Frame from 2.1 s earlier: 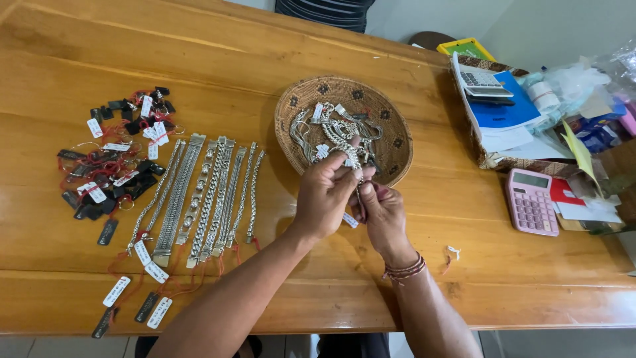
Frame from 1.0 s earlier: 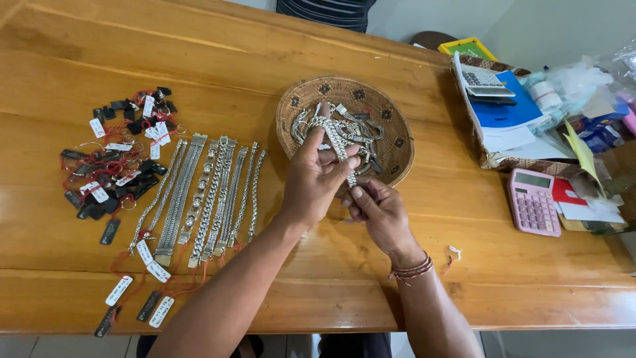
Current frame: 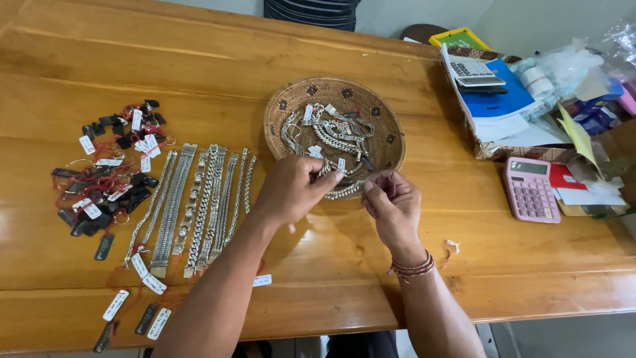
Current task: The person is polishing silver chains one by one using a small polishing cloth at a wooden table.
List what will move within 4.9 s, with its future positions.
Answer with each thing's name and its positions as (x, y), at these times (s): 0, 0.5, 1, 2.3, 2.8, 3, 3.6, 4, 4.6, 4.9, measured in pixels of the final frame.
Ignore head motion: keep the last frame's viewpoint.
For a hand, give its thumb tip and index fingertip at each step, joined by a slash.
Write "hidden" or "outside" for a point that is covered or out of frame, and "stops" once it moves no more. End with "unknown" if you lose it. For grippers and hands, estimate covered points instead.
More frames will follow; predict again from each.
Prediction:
silver chain bracelet: (340, 191) (351, 222) (363, 196) (351, 186) (356, 185) (351, 188) (359, 182) (364, 194) stops
maroon polishing cloth: hidden (391, 191) (387, 187) (364, 192) (382, 179) (362, 191) (371, 178) (381, 178) stops
left hand: (336, 174)/(317, 192) (358, 191)/(358, 201) (359, 197)/(371, 203) (367, 189)/(362, 206) (354, 189)/(351, 201) (353, 187)/(350, 202) (366, 190)/(357, 207) (369, 197)/(365, 212) (370, 193)/(367, 211) (372, 193)/(371, 209)
right hand: (367, 182)/(367, 184) (368, 185)/(373, 193) (376, 182)/(365, 190) (367, 180)/(362, 186) (379, 168)/(370, 169) (365, 181)/(361, 178) (367, 175)/(363, 185) (375, 176)/(368, 188) (378, 178)/(369, 186) (367, 181)/(365, 190)

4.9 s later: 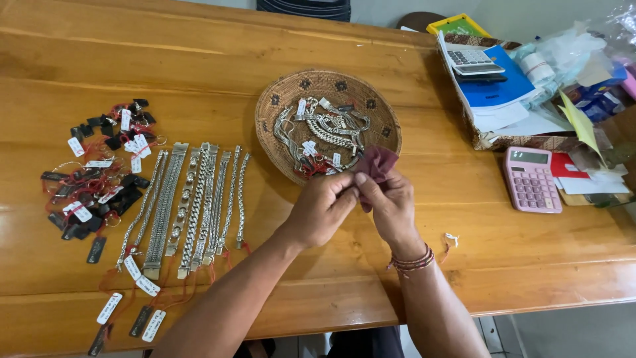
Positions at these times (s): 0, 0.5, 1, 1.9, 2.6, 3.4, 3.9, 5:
silver chain bracelet: (358, 185) (358, 182) (361, 187) (353, 179) (348, 175) (349, 178) (358, 186) (361, 186)
maroon polishing cloth: (375, 168) (381, 172) (374, 169) (381, 180) (362, 184) (362, 173) (363, 177) (380, 168)
left hand: (366, 188)/(365, 205) (361, 183)/(363, 201) (365, 186)/(369, 205) (351, 179)/(349, 199) (354, 183)/(351, 199) (346, 179)/(347, 196) (359, 181)/(361, 200) (362, 192)/(369, 208)
right hand: (362, 175)/(360, 185) (379, 171)/(371, 171) (370, 177)/(365, 175) (384, 172)/(371, 166) (354, 180)/(356, 179) (360, 172)/(354, 167) (368, 171)/(356, 169) (370, 173)/(378, 190)

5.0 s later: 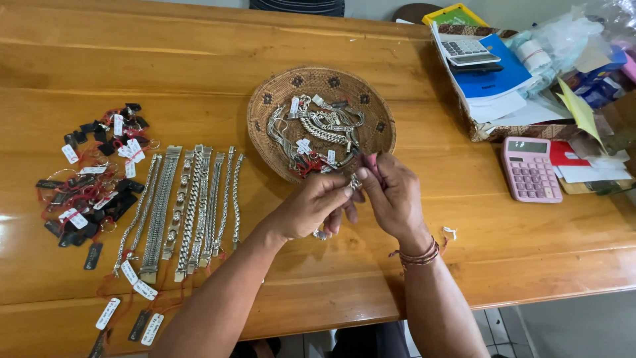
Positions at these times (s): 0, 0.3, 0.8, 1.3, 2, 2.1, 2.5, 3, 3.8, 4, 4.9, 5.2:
silver chain bracelet: (353, 183) (341, 173) (349, 184) (354, 183) (331, 193) (326, 206) (329, 223) (338, 200) (355, 161) (359, 150) (357, 197) (367, 200)
maroon polishing cloth: (372, 164) (382, 154) (362, 174) (367, 171) (365, 176) (344, 183) (345, 171) (353, 167) (351, 170) (353, 176) (376, 164) (376, 165)
left hand: (353, 189)/(361, 205) (341, 179)/(346, 195) (351, 188)/(346, 206) (352, 186)/(345, 204) (338, 176)/(352, 169) (342, 180)/(353, 174) (350, 192)/(360, 190) (350, 194)/(357, 193) (353, 199)/(365, 175) (351, 200)/(362, 159) (368, 202)/(358, 219) (371, 205)/(363, 220)
right hand: (361, 170)/(371, 187) (375, 161)/(374, 172) (354, 171)/(357, 179) (360, 162)/(360, 182) (378, 163)/(374, 169) (354, 175)/(353, 164) (347, 171)/(361, 169) (348, 171)/(358, 177) (353, 166)/(349, 182) (354, 169)/(350, 179) (374, 152)/(373, 172) (381, 143)/(372, 168)

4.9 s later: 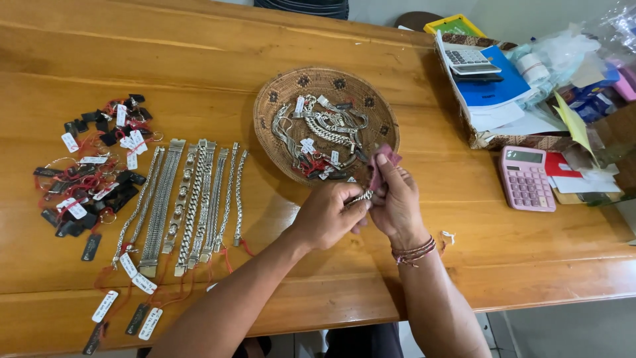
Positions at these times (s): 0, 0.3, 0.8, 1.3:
silver chain bracelet: (362, 198) (372, 202) (380, 192) (360, 202)
maroon polishing cloth: (382, 166) (381, 167) (397, 160) (379, 177)
left hand: (373, 204)/(363, 220) (376, 206)/(367, 221) (374, 202)/(371, 222) (373, 207)/(378, 212)
right hand: (380, 155)/(378, 175) (387, 146)/(377, 170) (398, 148)/(380, 163) (375, 160)/(374, 176)

